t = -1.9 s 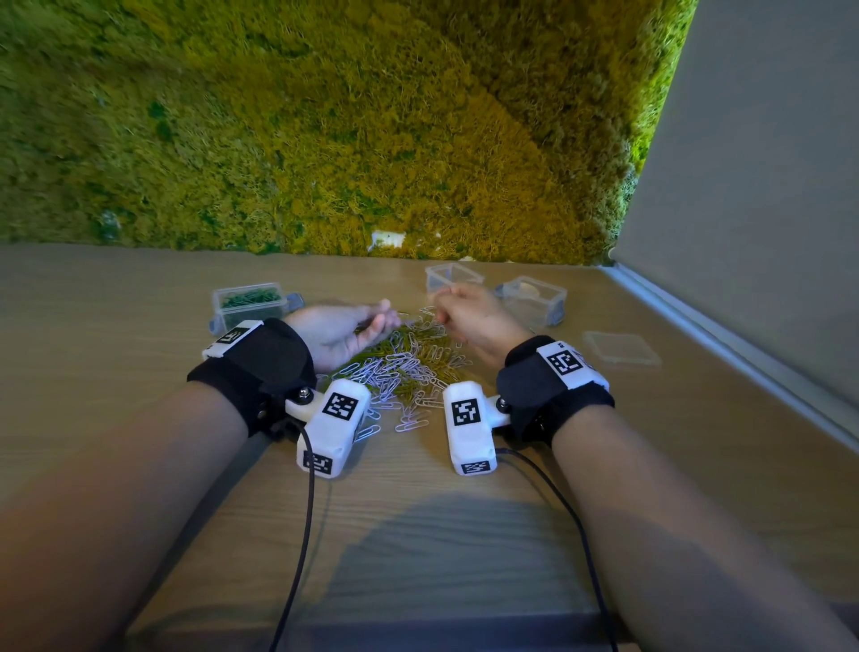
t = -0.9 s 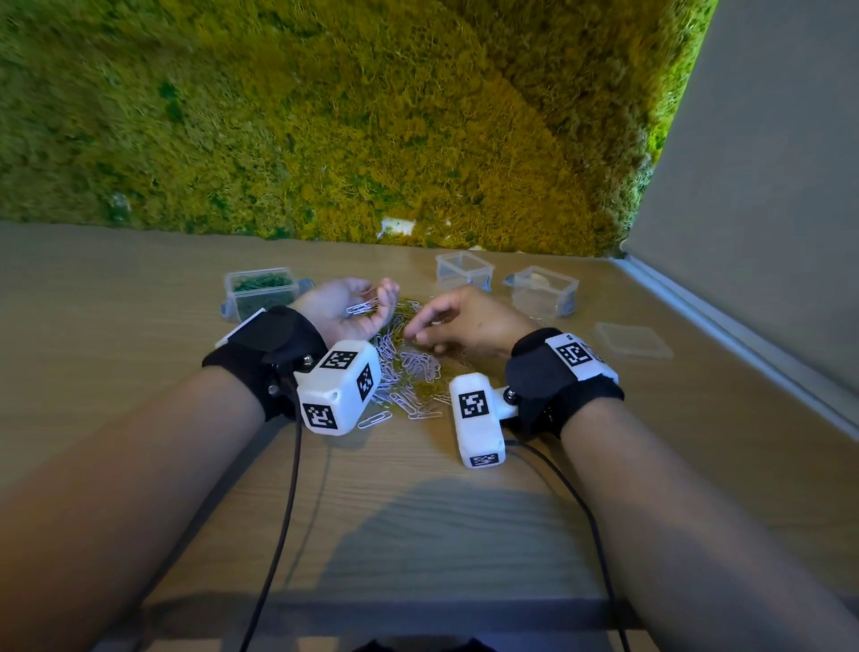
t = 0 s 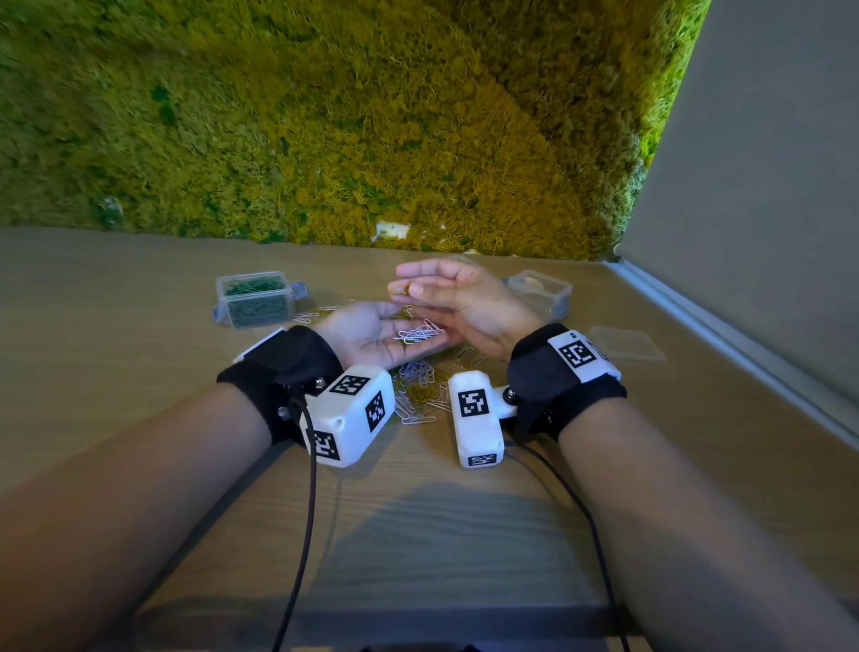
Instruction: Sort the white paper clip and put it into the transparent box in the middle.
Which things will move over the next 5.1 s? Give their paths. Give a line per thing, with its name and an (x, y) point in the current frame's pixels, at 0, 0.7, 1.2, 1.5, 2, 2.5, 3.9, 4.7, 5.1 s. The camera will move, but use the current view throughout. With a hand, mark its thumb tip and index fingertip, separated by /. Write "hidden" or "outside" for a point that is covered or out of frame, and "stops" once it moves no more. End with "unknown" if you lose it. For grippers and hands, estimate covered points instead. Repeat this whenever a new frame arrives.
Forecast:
bunch of white paper clips: (419, 332) (397, 323) (412, 323) (411, 322) (376, 307) hidden (371, 311) (403, 324) (401, 324)
left hand: (407, 306)/(440, 313) (393, 275)/(438, 315) (398, 291)/(433, 311) (402, 299)/(429, 306) (380, 282)/(408, 289) (392, 262)/(445, 300) (371, 282)/(392, 288) (406, 299)/(438, 313) (403, 296)/(435, 309)
right hand: (411, 291)/(397, 274) (395, 327)/(386, 318) (410, 295)/(408, 285) (419, 285)/(417, 274) (417, 327)/(416, 313) (391, 318)/(395, 312) (401, 367)/(390, 359) (421, 297)/(410, 281) (435, 283)/(418, 270)

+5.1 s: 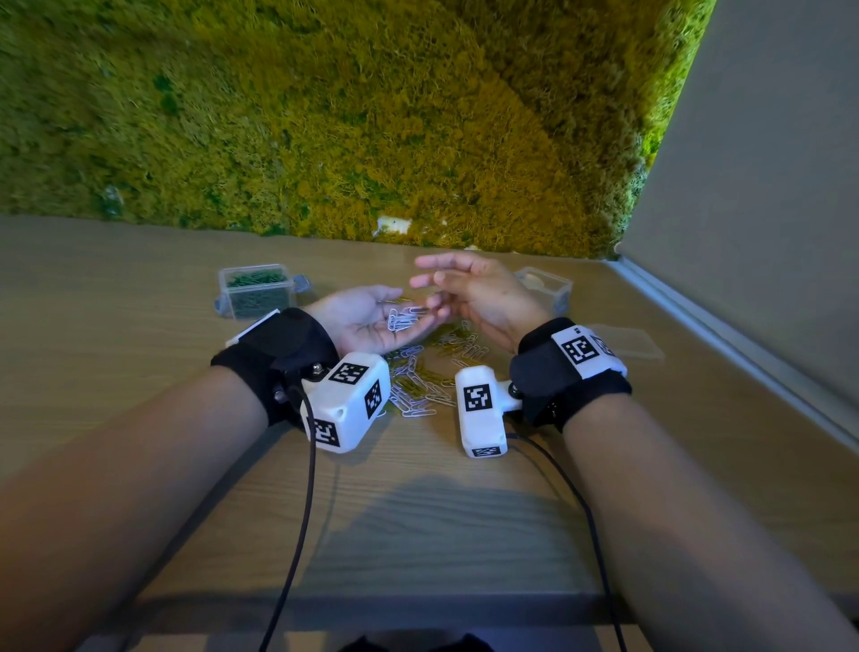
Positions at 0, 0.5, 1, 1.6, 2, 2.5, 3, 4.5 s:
bunch of white paper clips: (403, 319) (318, 288) (351, 302) (372, 297) (399, 297) (442, 302) (556, 247) hidden
left hand: (405, 290)/(436, 304) (329, 269)/(351, 262) (356, 281)/(378, 279) (369, 264)/(405, 273) (394, 235)/(431, 247) (383, 239)/(408, 243) (399, 301)/(389, 290) (351, 287)/(354, 283)
right hand: (437, 278)/(420, 264) (354, 378)/(333, 348) (395, 318)/(389, 307) (437, 283)/(423, 286) (422, 287)/(397, 300) (437, 279)/(423, 282) (568, 228)/(550, 230) (438, 291)/(431, 286)

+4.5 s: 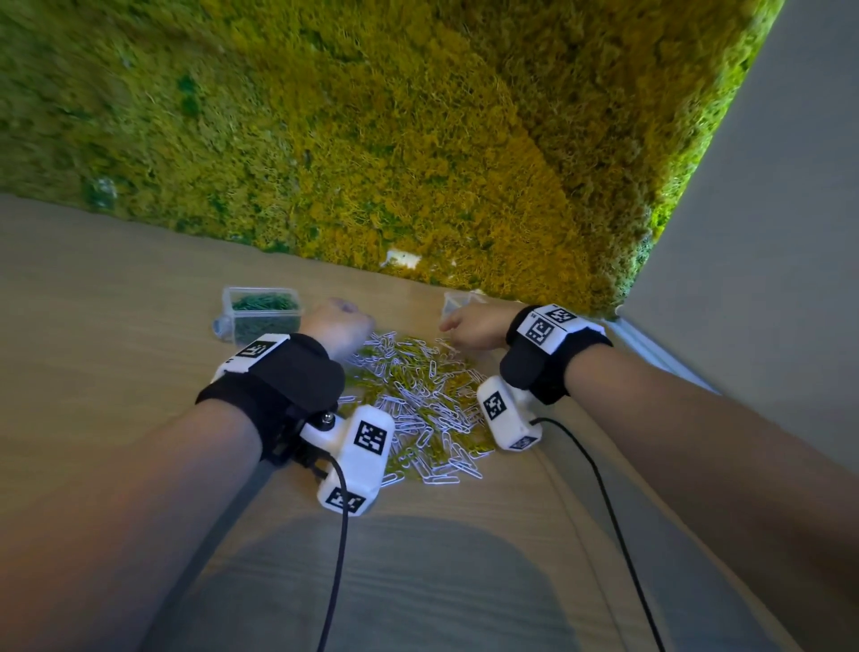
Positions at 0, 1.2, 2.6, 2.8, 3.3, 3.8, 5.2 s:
bunch of white paper clips: hidden (422, 348) (413, 344) (417, 342) (395, 338) (392, 354) (410, 348)
left hand: (368, 325)/(370, 320) (423, 337)/(410, 326) (416, 345)/(433, 336) (421, 339)/(433, 335) (408, 322)/(413, 325) (424, 390)/(418, 387) (428, 338)/(428, 346)
right hand: (453, 337)/(443, 330) (446, 349)/(444, 342) (455, 350)/(454, 316) (453, 346)/(463, 307) (459, 347)/(448, 353) (451, 351)/(450, 357) (442, 424)/(449, 420)

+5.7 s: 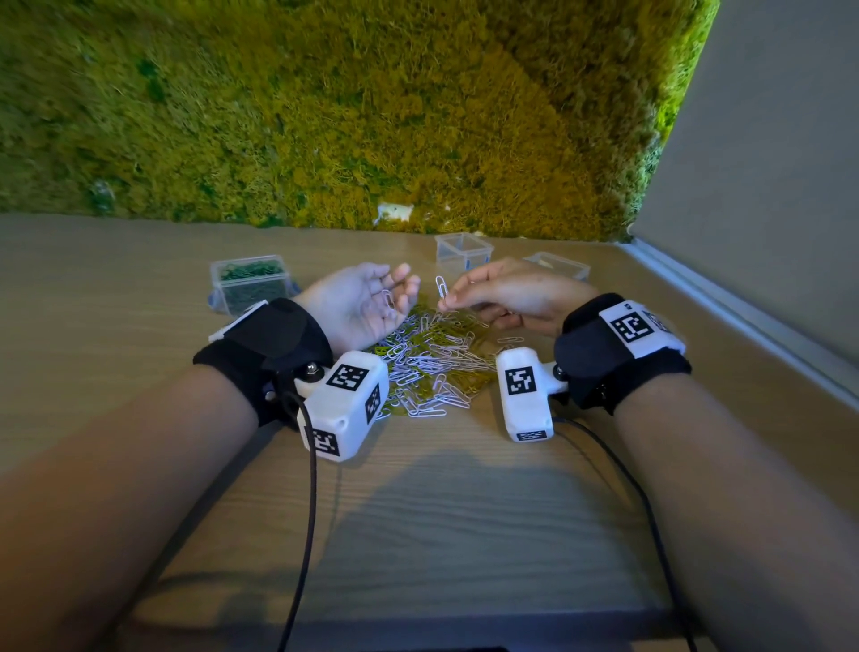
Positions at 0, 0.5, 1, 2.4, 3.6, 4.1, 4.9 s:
bunch of white paper clips: (392, 297) (388, 313) (382, 309) (371, 305) (385, 313) (388, 304) (363, 309)
left hand: (391, 269)/(413, 273) (411, 282)/(438, 289) (403, 283)/(418, 284) (387, 282)/(395, 276) (418, 287)/(423, 285) (418, 286)/(418, 290) (387, 289)/(390, 277)
right hand: (442, 307)/(443, 309) (439, 285)/(431, 274) (441, 350)/(430, 340) (417, 371)/(405, 348) (451, 270)/(448, 280) (456, 275)/(445, 268) (413, 369)/(400, 337)

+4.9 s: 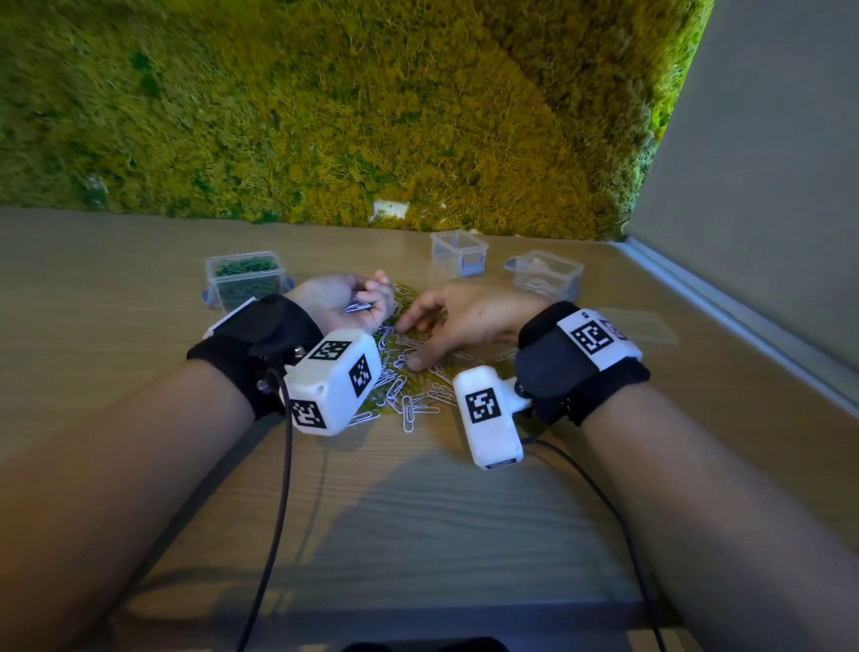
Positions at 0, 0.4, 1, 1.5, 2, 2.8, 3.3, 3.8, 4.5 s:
bunch of white paper clips: (358, 305) (367, 302) (389, 312) (379, 309) (377, 312) (388, 306) (388, 315) (386, 307) (398, 308)
left hand: (382, 286)/(385, 273) (378, 277)/(391, 277) (419, 280)/(436, 290) (406, 272)/(428, 282) (402, 284)/(418, 281) (408, 278)/(429, 283) (417, 283)/(434, 284) (407, 271)/(428, 281) (414, 273)/(443, 287)
right hand: (407, 365)/(395, 333) (426, 324)/(426, 319) (443, 281)/(441, 288) (445, 277)/(433, 280) (496, 326)/(460, 300) (473, 295)/(474, 282) (505, 329)/(496, 315) (499, 349)/(504, 347) (492, 341)/(490, 338)

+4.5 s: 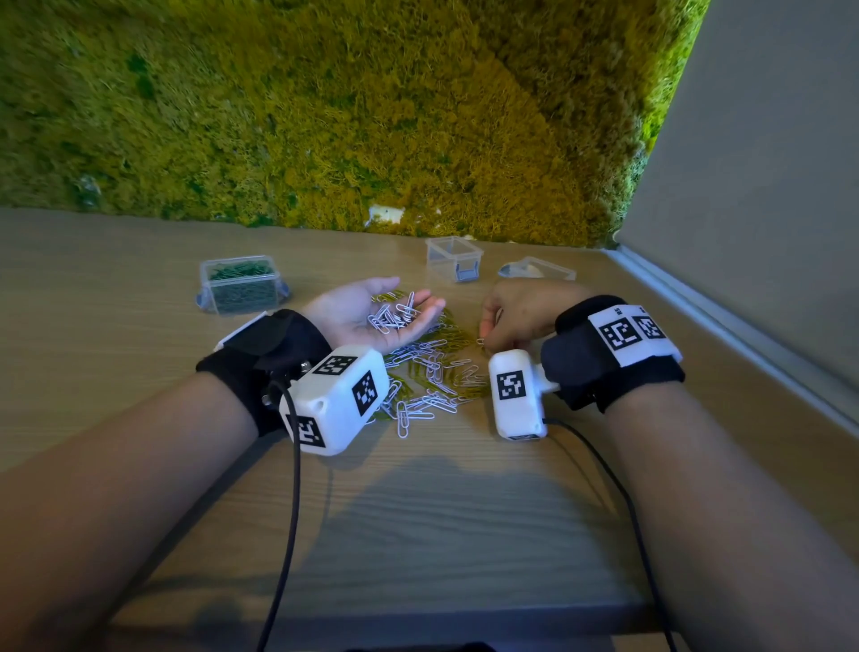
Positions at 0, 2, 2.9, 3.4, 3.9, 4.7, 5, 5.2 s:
clear plastic box holding white paper clips: (541, 273) (541, 273) (513, 282) (375, 302) (384, 299) (491, 295) (518, 294) (518, 294)
bunch of white paper clips: (393, 313) (393, 318) (373, 312) (342, 239) (378, 318) hidden hidden hidden
left hand: (409, 279)/(439, 293) (399, 290)/(415, 297) (372, 256)/(376, 273) (313, 180)/(336, 210) (356, 207)/(383, 222) (406, 347)/(399, 307) (403, 352)/(396, 309) (409, 353)/(400, 319)
right hand: (486, 347)/(484, 344) (421, 275)/(423, 273) (521, 288)/(531, 284) (388, 320)/(403, 298) (392, 316)/(406, 297) (441, 290)/(435, 248) (423, 342)/(403, 301) (414, 344)/(394, 315)

